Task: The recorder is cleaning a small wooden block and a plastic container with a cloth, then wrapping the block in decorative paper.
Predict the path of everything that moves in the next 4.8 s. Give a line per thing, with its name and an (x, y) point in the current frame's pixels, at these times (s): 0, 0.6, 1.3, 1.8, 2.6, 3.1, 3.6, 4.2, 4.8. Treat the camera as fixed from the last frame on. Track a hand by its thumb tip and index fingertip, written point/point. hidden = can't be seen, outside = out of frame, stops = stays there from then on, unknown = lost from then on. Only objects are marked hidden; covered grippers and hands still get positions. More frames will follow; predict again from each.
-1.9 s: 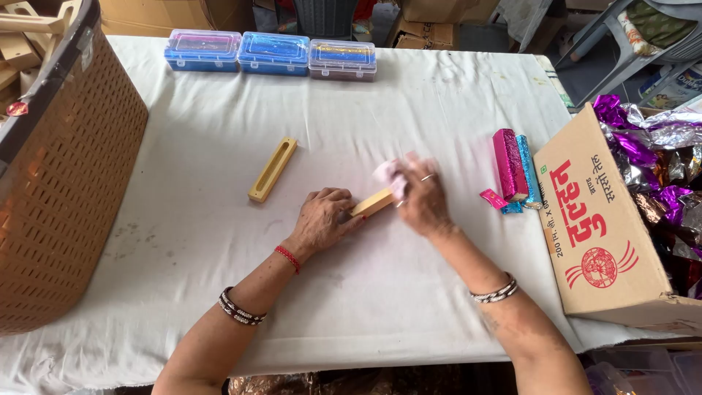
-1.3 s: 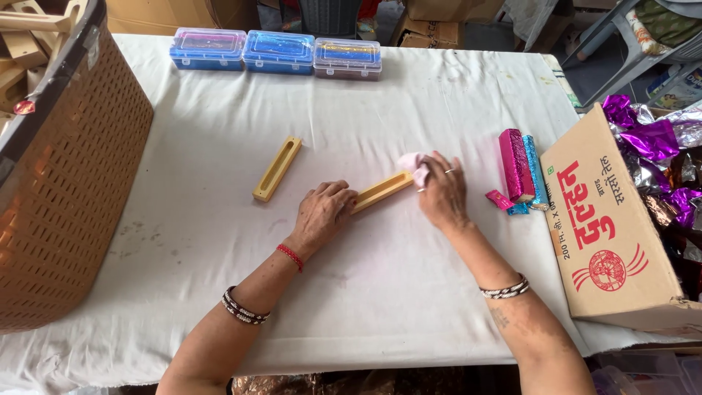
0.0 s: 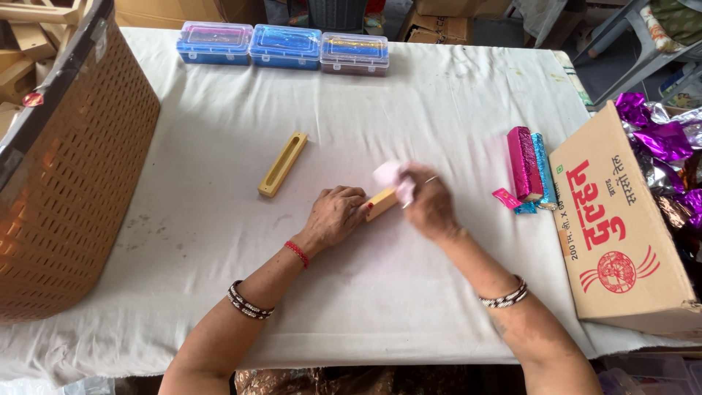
slotted wooden block: (387, 200) (376, 203) (391, 192) (389, 197) (392, 194) (389, 192) (385, 184) (389, 187) (392, 189)
light pink cloth: (394, 179) (380, 186) (379, 198) (404, 174) (377, 196) (383, 189) (428, 169) (420, 176) (429, 172)
left hand: (367, 207)/(366, 206) (371, 221)/(359, 202) (368, 209)/(364, 207) (365, 207)/(361, 207) (371, 221)/(360, 195) (363, 202)/(359, 200) (360, 194)/(355, 183) (365, 215)/(358, 195) (362, 198)/(364, 188)
right hand: (403, 180)/(405, 169) (392, 190)/(392, 179) (378, 211)/(372, 195) (406, 181)/(407, 167) (381, 213)/(372, 192) (389, 196)/(392, 181) (439, 171)/(439, 157) (433, 181)/(425, 169) (440, 178)/(436, 164)

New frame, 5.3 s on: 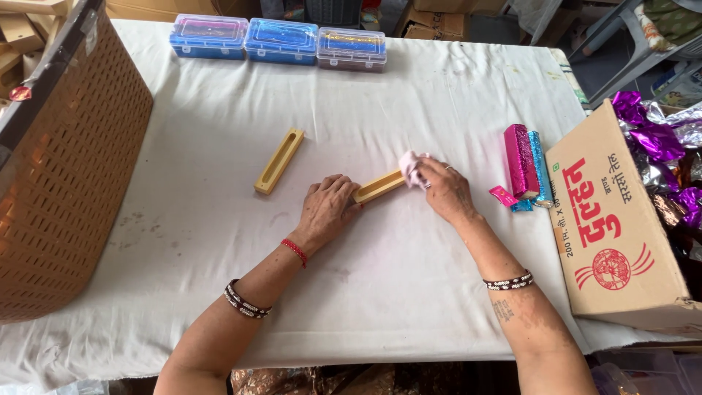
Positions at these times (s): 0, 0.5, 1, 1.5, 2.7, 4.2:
slotted wooden block: (383, 184) (381, 186) (389, 186) (386, 187) (384, 205) (387, 201)
light pink cloth: (414, 168) (401, 168) (373, 187) (425, 169) (389, 194) (407, 196)
left hand: (360, 207)/(356, 188) (359, 198)/(355, 195) (357, 210)/(361, 191) (362, 201)/(358, 192) (363, 224)/(358, 204) (366, 223)/(356, 205)
right hand: (428, 179)/(415, 167) (408, 183)/(407, 162) (384, 195)/(372, 174) (433, 171)/(434, 158) (395, 202)/(390, 179) (416, 192)/(405, 174)

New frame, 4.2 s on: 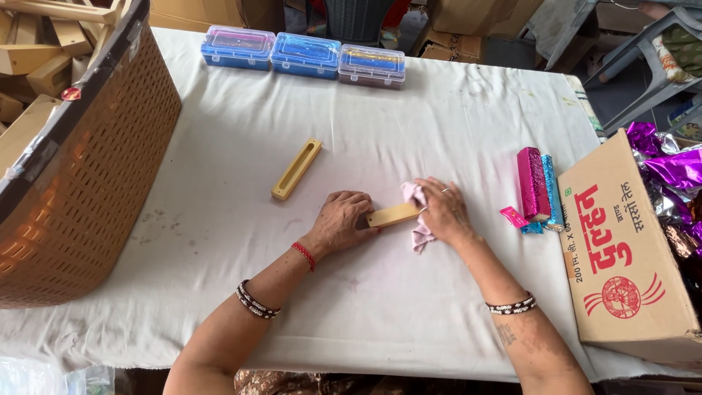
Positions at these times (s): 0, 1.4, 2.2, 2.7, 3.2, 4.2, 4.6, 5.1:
slotted wooden block: (398, 213) (396, 205) (396, 205) (395, 204) (398, 202) (389, 193) (393, 198) (394, 209)
light pink cloth: (418, 208) (430, 203) (432, 196) (425, 192) (393, 199) (434, 184) (437, 178) (403, 195)
left hand: (376, 233)/(368, 215) (372, 227)/(359, 214) (373, 227)/(359, 217) (376, 227)/(359, 217) (376, 215)/(368, 213) (359, 201)/(355, 199) (370, 225)/(364, 209) (374, 233)/(366, 216)
right hand: (427, 205)/(417, 187) (435, 208)/(421, 187) (434, 200)/(428, 186) (422, 203)/(422, 181) (404, 208)/(386, 188) (435, 209)/(436, 180) (442, 203)/(442, 184) (405, 221)/(401, 183)

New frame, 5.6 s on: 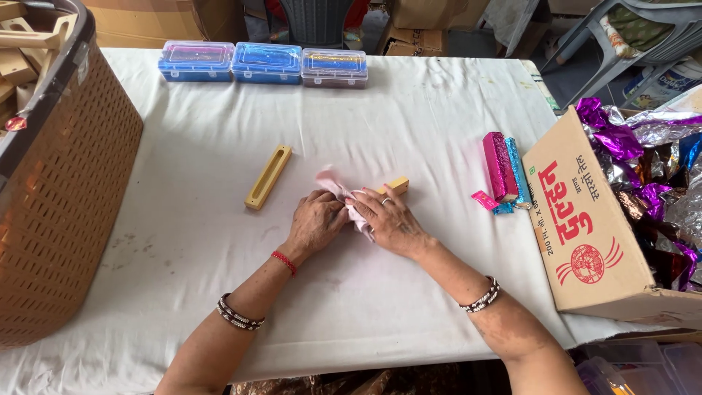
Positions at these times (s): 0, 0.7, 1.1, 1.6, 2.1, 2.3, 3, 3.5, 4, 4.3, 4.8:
slotted wooden block: (376, 195) (371, 193) (370, 204) (380, 191) (371, 198) (372, 200) (370, 205) (373, 201) (340, 182) (298, 163) (302, 173)
slotted wooden block: (269, 177) (269, 177) (269, 177) (269, 177) (269, 177) (269, 177) (269, 177) (269, 177) (269, 177) (269, 167) (336, 166)
light pink cloth: (350, 201) (353, 189) (380, 185) (394, 172) (386, 175) (379, 180) (379, 184) (392, 174) stops
left hand: (345, 211)/(344, 212) (350, 222)/(343, 200) (352, 215)/(346, 208) (346, 214)/(344, 198) (350, 222)/(342, 202) (355, 223)/(349, 198) (347, 211)/(342, 213) (347, 206)/(343, 208) (325, 196)/(316, 190) (285, 177)/(274, 182) (338, 203)/(337, 182)
right hand: (363, 221)/(354, 197) (370, 212)/(363, 192) (382, 197)/(383, 178) (411, 189)/(407, 169) (405, 189)/(399, 172) (387, 193)/(383, 174) (387, 196)/(385, 174) (403, 192)/(398, 169) (408, 184)/(403, 167) stops

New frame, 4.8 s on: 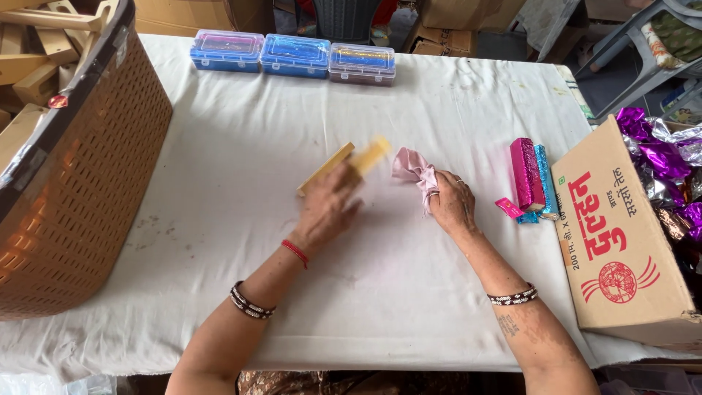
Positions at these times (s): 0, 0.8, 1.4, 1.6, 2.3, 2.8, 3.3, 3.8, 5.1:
slotted wooden block: (326, 168) (290, 156) (285, 162) stops
slotted wooden block: (360, 163) (373, 196) (379, 200) (385, 205) (397, 212) (402, 204) (393, 207) (402, 204) (401, 189)
light pink cloth: (418, 173) (416, 173) (417, 179) (376, 207) (380, 206) (385, 198) (395, 190) (430, 174) (422, 183)
left hand: (359, 201)/(360, 180) (291, 166)/(285, 142) (363, 226)/(353, 207) (371, 231)/(363, 204) (366, 215)/(366, 209) (375, 220)/(372, 202) (374, 227)/(370, 207) (371, 221)/(366, 205) (359, 206)/(357, 199)
right hand: (435, 187)/(432, 172) (433, 191)/(430, 175) (429, 196)/(430, 182) (377, 224)/(377, 199) (380, 230)/(367, 201) (390, 222)/(374, 189) (402, 205)/(402, 186) (434, 193)/(443, 174) (421, 205)/(412, 176)

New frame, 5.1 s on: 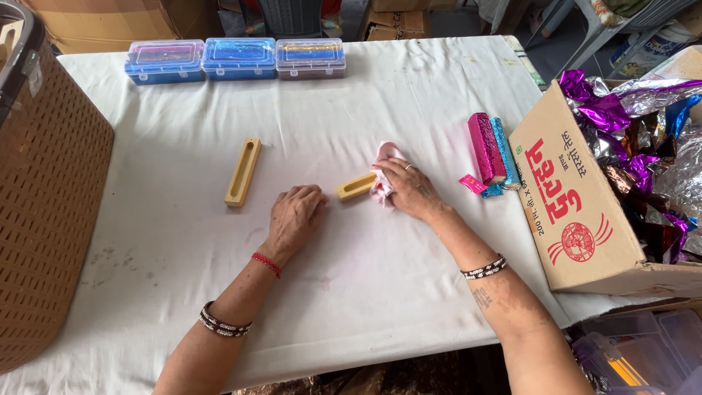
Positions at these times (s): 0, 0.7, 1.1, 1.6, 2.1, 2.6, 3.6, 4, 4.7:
slotted wooden block: (366, 182) (361, 188) (362, 189) (363, 191) (356, 186) (353, 192) stops
light pink cloth: (385, 173) (403, 165) (352, 191) (346, 191) (385, 164) (373, 171) (376, 168) (358, 183) (426, 163)
left hand: (324, 206)/(322, 199) (335, 214)/(327, 200) (333, 206)/(328, 204) (332, 207)/(328, 204) (325, 200)/(322, 192) (334, 217)/(325, 200) (335, 221)/(327, 204) (334, 220)/(325, 204) (268, 188)/(248, 163)
right hand: (387, 196)/(374, 168) (395, 185)/(395, 161) (355, 226)/(335, 184) (355, 212)/(346, 176) (398, 189)/(396, 155) (381, 194)/(368, 169) (380, 197)/(378, 160) (377, 216)/(353, 177) (366, 206)/(357, 180)

